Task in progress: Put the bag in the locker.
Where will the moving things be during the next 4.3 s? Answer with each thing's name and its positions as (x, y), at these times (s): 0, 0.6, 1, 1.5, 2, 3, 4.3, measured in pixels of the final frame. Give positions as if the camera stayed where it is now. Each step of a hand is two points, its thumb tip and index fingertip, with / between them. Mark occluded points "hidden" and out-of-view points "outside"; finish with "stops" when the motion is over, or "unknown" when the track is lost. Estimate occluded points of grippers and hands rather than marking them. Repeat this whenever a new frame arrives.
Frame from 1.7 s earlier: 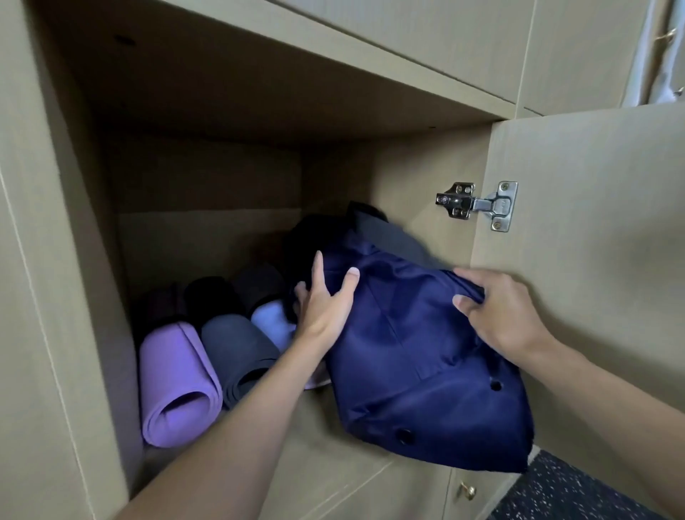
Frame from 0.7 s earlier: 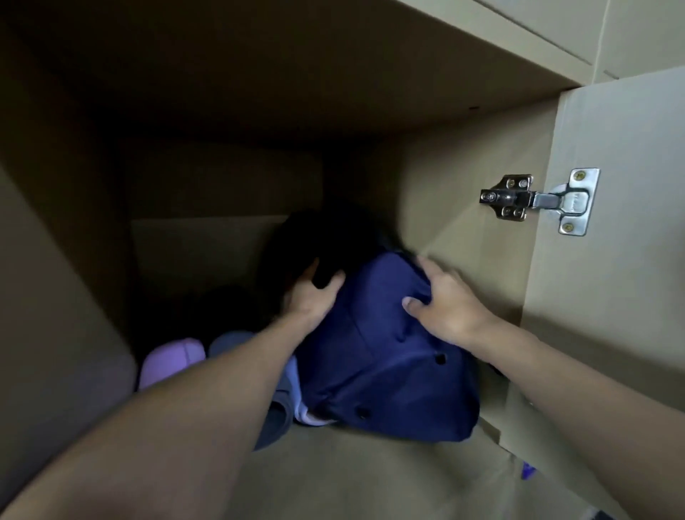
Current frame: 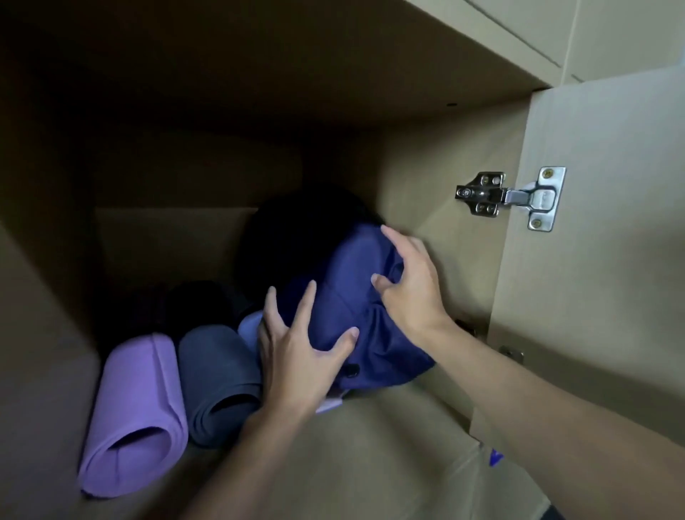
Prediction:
navy blue duffel bag: (337, 284) (332, 294) (316, 282) (315, 279) (309, 281) (436, 479) (436, 479)
left hand: (358, 331)/(314, 281) (359, 354)/(322, 298) (333, 335)/(306, 294) (335, 333)/(299, 291) (331, 334)/(305, 299) outside/(448, 492) outside
right hand: (377, 280)/(386, 231) (365, 378)/(392, 304) (344, 322)/(367, 278) (334, 354)/(367, 275) (342, 325)/(357, 292) (479, 517)/(483, 457) outside

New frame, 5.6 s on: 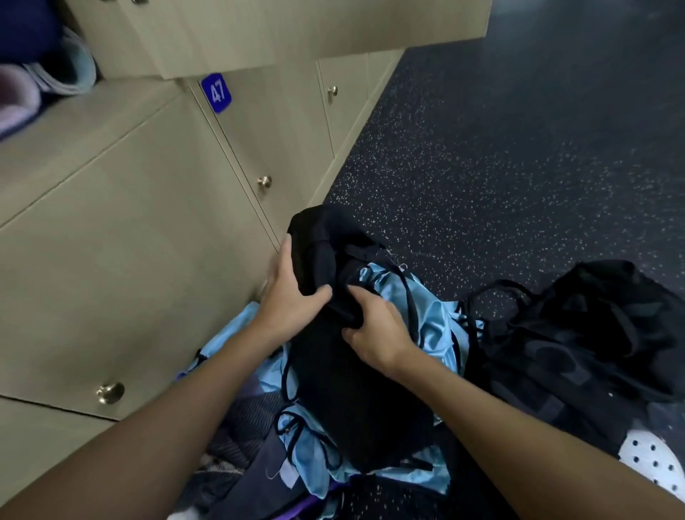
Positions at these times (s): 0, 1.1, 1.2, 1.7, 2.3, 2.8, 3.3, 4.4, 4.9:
plain black bag with shoulder strap: (342, 348) (340, 424) (342, 426) (330, 430) (316, 376) (320, 401) (309, 396) (276, 408) (11, 243)
left hand: (335, 284)/(287, 232) (322, 408)/(352, 362) (318, 407)/(341, 368) (312, 410)/(311, 382) (291, 372)/(291, 342) (317, 407)/(323, 322) (310, 405)/(300, 359) (250, 401)/(256, 347) (137, 242)/(129, 190)
right hand: (347, 328)/(341, 287) (379, 452)/(433, 373) (381, 449)/(442, 375) (363, 476)/(391, 424) (383, 354)/(391, 329) (370, 418)/(388, 381) (345, 413)/(360, 365) (337, 424)/(346, 380) (287, 284)/(236, 194)

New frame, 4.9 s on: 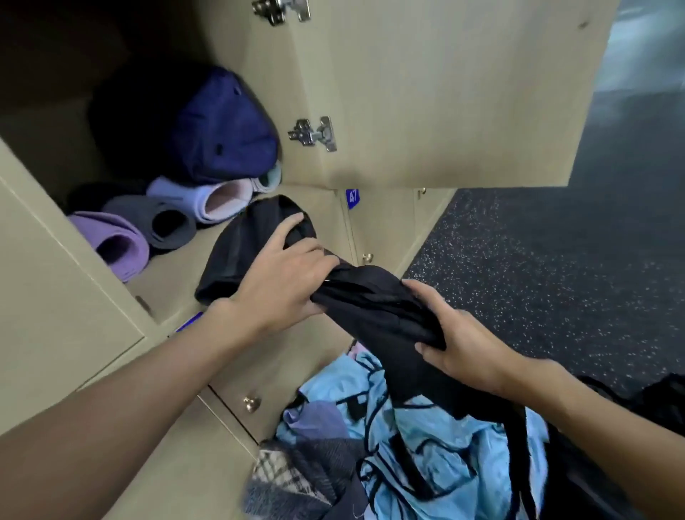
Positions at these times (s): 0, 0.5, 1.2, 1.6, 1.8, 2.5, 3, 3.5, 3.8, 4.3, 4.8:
plain black bag with shoulder strap: (353, 300) (267, 176) (199, 188) (132, 156) (110, 169) (90, 175) (95, 162) (96, 158) (86, 153) (70, 145) (58, 139)
left hand: (329, 299)/(328, 267) (228, 176)/(222, 138) (174, 163)/(122, 148) (128, 161)/(85, 154) (142, 176)/(99, 179) (124, 195)/(96, 187) (219, 214)/(211, 190) (221, 215)/(231, 208) (186, 194)/(202, 192) (188, 150)/(163, 138) (151, 141)/(120, 128)
right hand: (419, 343)/(399, 279) (317, 188)/(275, 140) (199, 170)/(164, 136) (128, 133)/(92, 94) (129, 176)/(119, 145) (121, 180)/(119, 158) (234, 237)/(227, 221) (251, 221)/(241, 190) (268, 200)/(257, 178) (183, 138)/(167, 127) (173, 155)/(181, 129)

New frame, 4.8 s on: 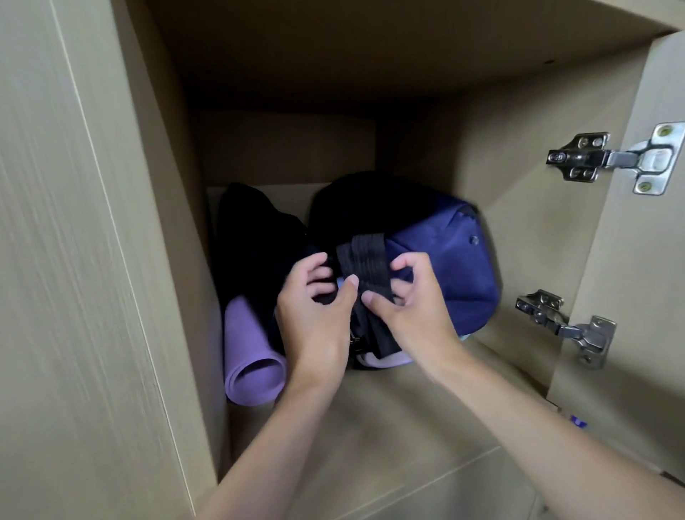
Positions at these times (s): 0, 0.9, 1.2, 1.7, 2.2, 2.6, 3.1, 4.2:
plain black bag with shoulder strap: (268, 252) (274, 265) (282, 272) hidden hidden hidden hidden hidden
left hand: (351, 276)/(328, 253) (327, 304)/(298, 279) (347, 325)/(315, 288) outside unknown
right hand: (366, 294)/(390, 272) (344, 320)/(348, 286) (376, 345)/(388, 302) outside unknown

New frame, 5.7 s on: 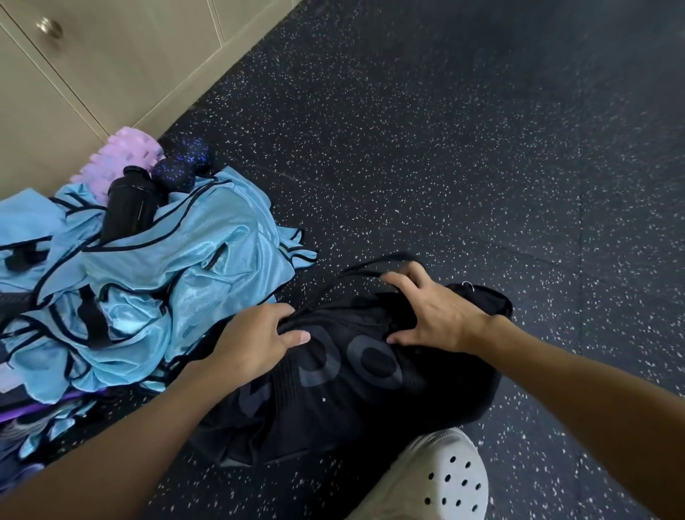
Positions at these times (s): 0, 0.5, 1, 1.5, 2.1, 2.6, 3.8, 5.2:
black duffel bag with gray lettering: (353, 370) (326, 366) (324, 376) (316, 392) (92, 235) hidden hidden hidden
left hand: (308, 331)/(294, 327) (282, 326)/(271, 300) (288, 336)/(278, 308) (287, 350)/(277, 321) outside unknown
right hand: (387, 341)/(380, 275) (363, 311)/(388, 295) (371, 383)/(374, 294) (355, 383)/(370, 345) (261, 142)/(306, 114) unknown

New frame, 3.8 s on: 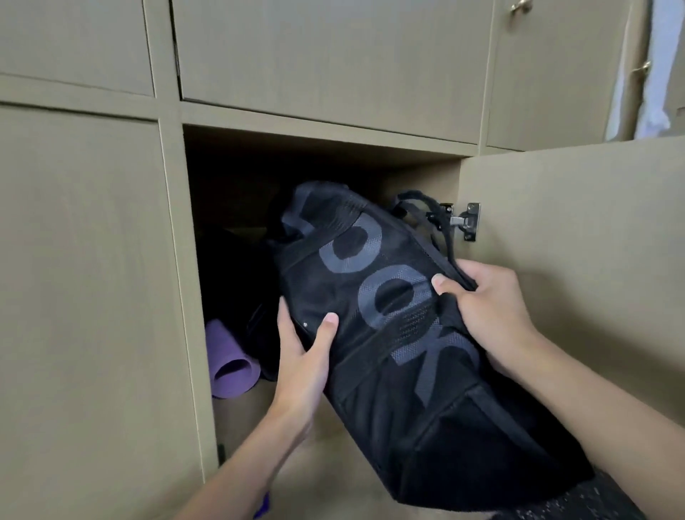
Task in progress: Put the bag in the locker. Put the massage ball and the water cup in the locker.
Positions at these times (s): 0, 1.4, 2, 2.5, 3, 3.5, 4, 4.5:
black duffel bag with gray lettering: (407, 343) (306, 292) (300, 283) (281, 284) (281, 282) (293, 282) stops
left hand: (335, 310)/(292, 286) (289, 272)/(258, 265) (297, 275)/(269, 263) (296, 321)/(263, 289) (290, 325)/(266, 291) (335, 373)/(317, 345) outside outside
right hand: (436, 275)/(423, 274) (315, 271)/(328, 251) (313, 305)/(328, 261) (295, 304)/(306, 259) (301, 320)/(307, 274) (351, 367)/(350, 326) outside outside

